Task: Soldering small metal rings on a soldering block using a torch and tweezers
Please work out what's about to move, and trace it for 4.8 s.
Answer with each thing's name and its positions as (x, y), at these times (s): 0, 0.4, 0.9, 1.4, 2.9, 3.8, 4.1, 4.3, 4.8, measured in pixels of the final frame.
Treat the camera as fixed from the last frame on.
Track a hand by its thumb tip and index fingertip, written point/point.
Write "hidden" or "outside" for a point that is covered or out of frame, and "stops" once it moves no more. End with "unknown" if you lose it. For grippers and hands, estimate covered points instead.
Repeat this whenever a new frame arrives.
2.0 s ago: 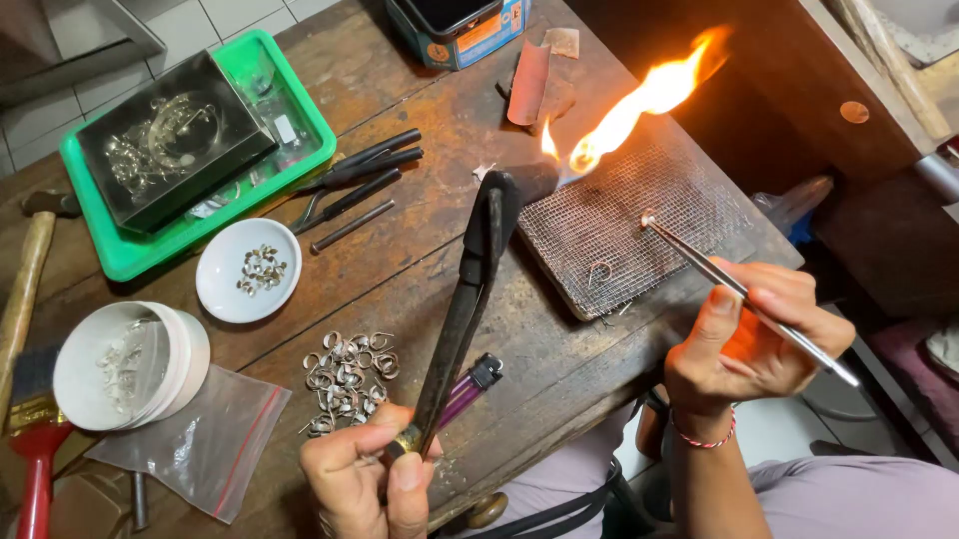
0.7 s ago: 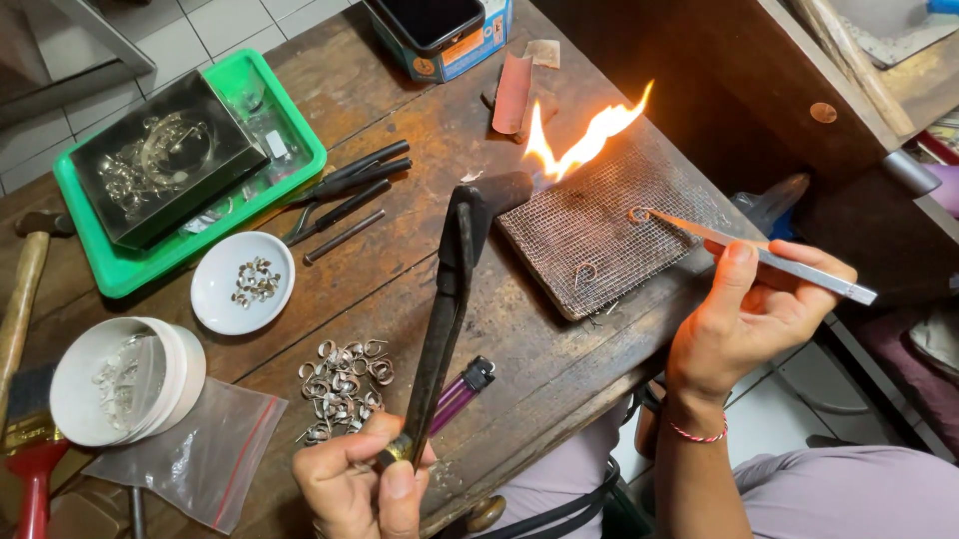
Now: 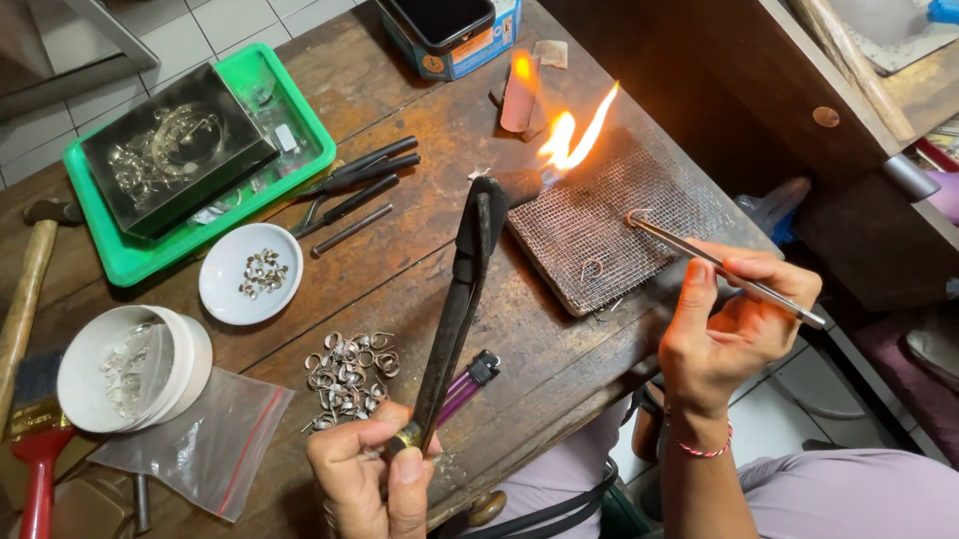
black gas torch: (462, 299) (467, 302) (506, 331) (421, 305) (511, 339) (495, 330) (509, 339) (502, 335) (463, 318)
steel tweezers: (728, 273) (723, 289) (736, 289) (764, 241) (724, 276) stops
small silver ring: (634, 220) (629, 226) (633, 225) (635, 220) (614, 217) (605, 215) (613, 220) stops
left hand: (412, 457)/(387, 429) (416, 456)/(394, 427) (439, 461)/(426, 432) (397, 452)/(409, 466) (434, 476)/(414, 455) (418, 472)/(411, 452) (428, 475)/(423, 453) (425, 473)/(415, 453) (413, 471)/(387, 445)
right hand: (708, 260)/(736, 266) (702, 275)/(732, 288) (721, 277)/(754, 292) (749, 236)/(789, 242) (706, 261)/(738, 273) stops

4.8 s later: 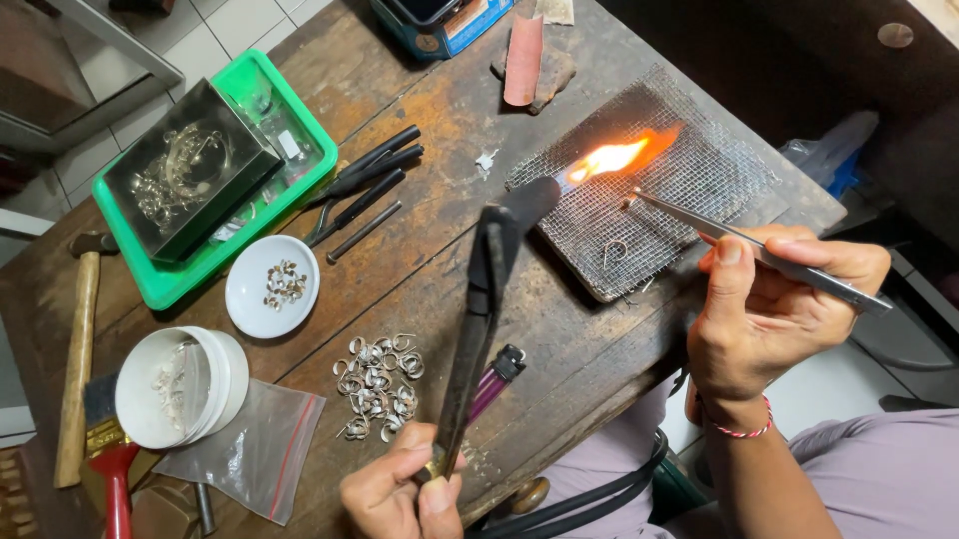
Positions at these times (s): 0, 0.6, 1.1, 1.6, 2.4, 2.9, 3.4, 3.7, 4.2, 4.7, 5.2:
black gas torch: (477, 317) (544, 343) (524, 335) (541, 338) (536, 335) (541, 339) stops
left hand: (436, 481)/(410, 455) (461, 484)/(459, 463) (453, 486)/(442, 467) (457, 478)/(455, 464) (457, 478)/(452, 462) (460, 486)/(453, 465) stops

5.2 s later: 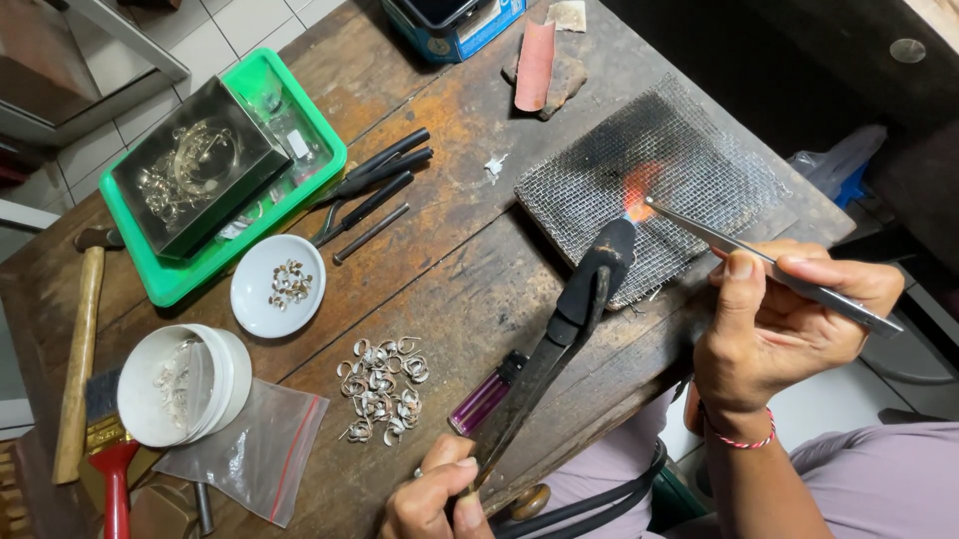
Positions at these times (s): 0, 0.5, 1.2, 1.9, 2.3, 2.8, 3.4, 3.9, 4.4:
black gas torch: (551, 350) (507, 345) (539, 355) (531, 347) (482, 331) (525, 351) (520, 346) (520, 347) (508, 347)
small silver ring: (641, 207) (640, 212) (645, 212) (652, 210) (653, 210) (656, 210) (658, 211) (661, 211) (666, 210)
left hand: (463, 497)/(461, 471) (442, 506)/(430, 475) (460, 481)/(451, 479) (457, 476)/(448, 475) (446, 473)/(447, 482) (464, 489)/(451, 470) stops

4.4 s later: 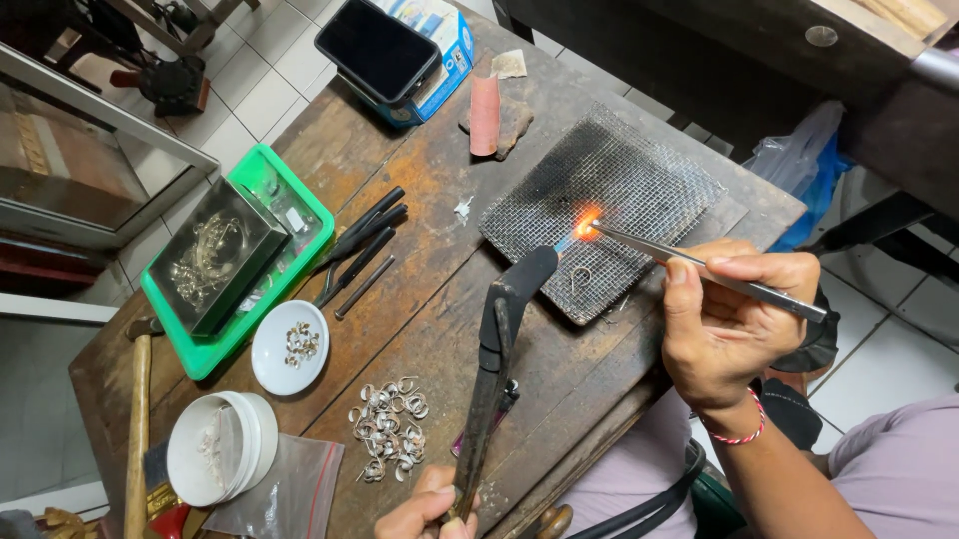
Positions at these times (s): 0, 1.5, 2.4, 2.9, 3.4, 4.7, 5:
black gas torch: (491, 371) (488, 369) (498, 370) (449, 365) (407, 362) (468, 365) (473, 363)
steel tweezers: (709, 269) (710, 272) (710, 270) (709, 272) (724, 275) (618, 381) (646, 393)
right hand: (685, 264)/(730, 271) (683, 263)/(730, 273) (685, 263)/(731, 273) (687, 264)/(730, 273) (711, 266)/(762, 277) (593, 375)/(624, 379) (620, 381)/(658, 385)

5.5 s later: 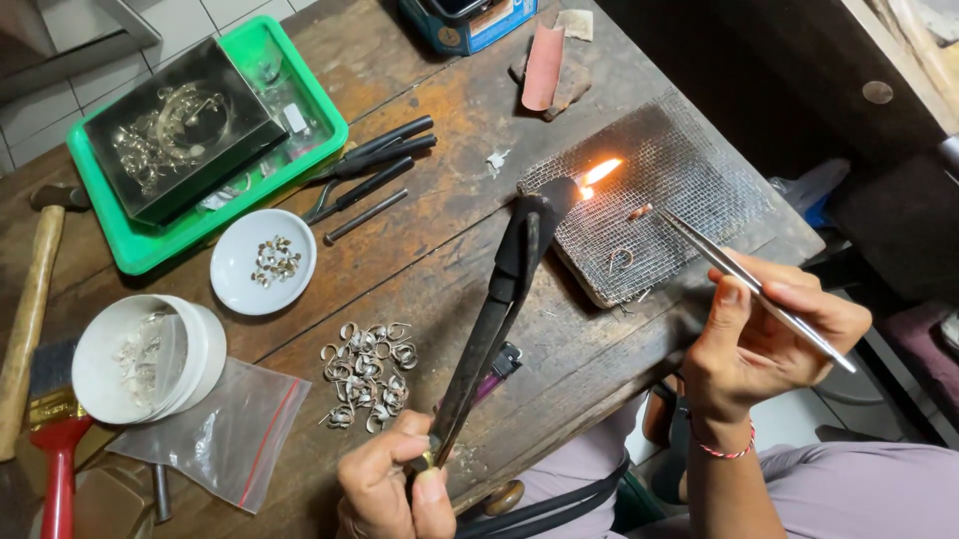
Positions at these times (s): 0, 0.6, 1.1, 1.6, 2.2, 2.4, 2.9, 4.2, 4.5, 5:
black gas torch: (499, 311) (502, 309) (494, 313) (500, 310) (517, 326) (521, 328) (513, 329) (516, 332) (493, 332) (503, 329)
steel tweezers: (758, 290) (746, 282) (810, 269) (818, 258) (772, 344) (755, 341) (740, 336) (751, 323) (758, 308) (758, 308)
small silver ring: (640, 213) (640, 213) (687, 212) (686, 200) stops
small silver ring: (620, 259) (620, 259) (620, 259) (620, 259) (620, 259) (620, 259) (620, 259) (632, 243) (628, 244) (640, 238)
left hand: (428, 471)/(411, 445) (429, 465)/(419, 442) (429, 467)/(412, 443) (433, 463)/(415, 440) (447, 472)/(424, 440) (450, 473)/(424, 442) (445, 475)/(424, 439) (442, 482)/(421, 454) (426, 489)/(403, 466) (433, 483)/(412, 458)
right hand: (738, 275)/(786, 294) (728, 268)/(774, 286) (803, 260)/(837, 273) (805, 242)/(839, 256) (747, 325)/(799, 345) (731, 326)/(782, 344) (716, 323)/(764, 340) (744, 319)/(783, 330) (747, 301)/(789, 311) (743, 292)/(781, 308)

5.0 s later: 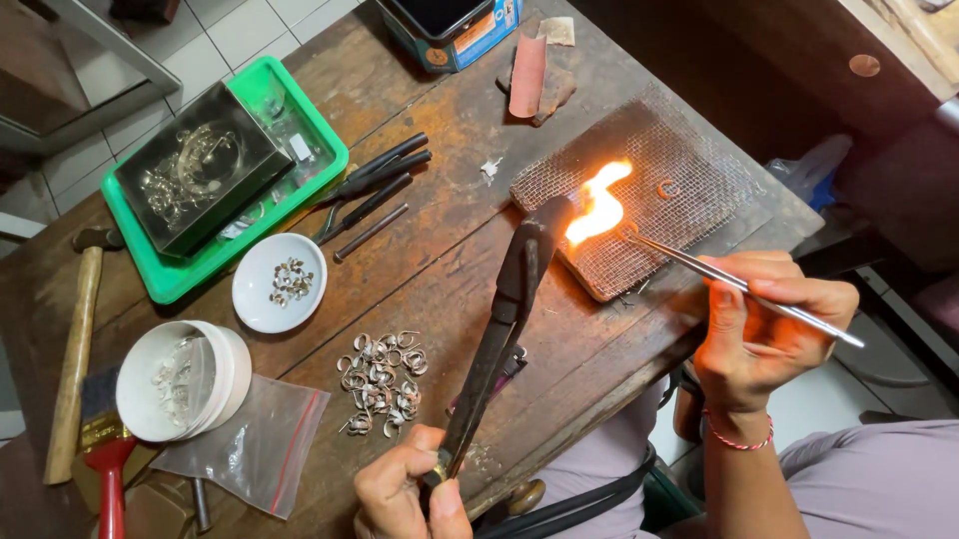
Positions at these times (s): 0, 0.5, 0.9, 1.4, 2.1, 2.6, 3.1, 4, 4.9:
black gas torch: (501, 329) (510, 335) (507, 334) (508, 335) (530, 341) (531, 338) (523, 339) (488, 323) (460, 349)
steel tweezers: (746, 290) (754, 289) (756, 290) (755, 293) (764, 287) (760, 288) (741, 285) (730, 279) (769, 257)
left hand: (441, 480)/(422, 458) (452, 479)/(429, 452) (453, 476)/(432, 451) (454, 475)/(432, 452) (464, 476)/(450, 451) (464, 475)/(451, 452) (460, 470)/(446, 445) (442, 470)/(422, 450) (429, 505)/(403, 483)
right hand: (729, 276)/(768, 288) (737, 282)/(778, 289) (736, 281)/(778, 290) (735, 284)/(774, 290) (738, 281)/(784, 284) (732, 284)/(773, 286) (713, 270)/(753, 280) (702, 270)/(747, 277) (747, 249)/(798, 251)

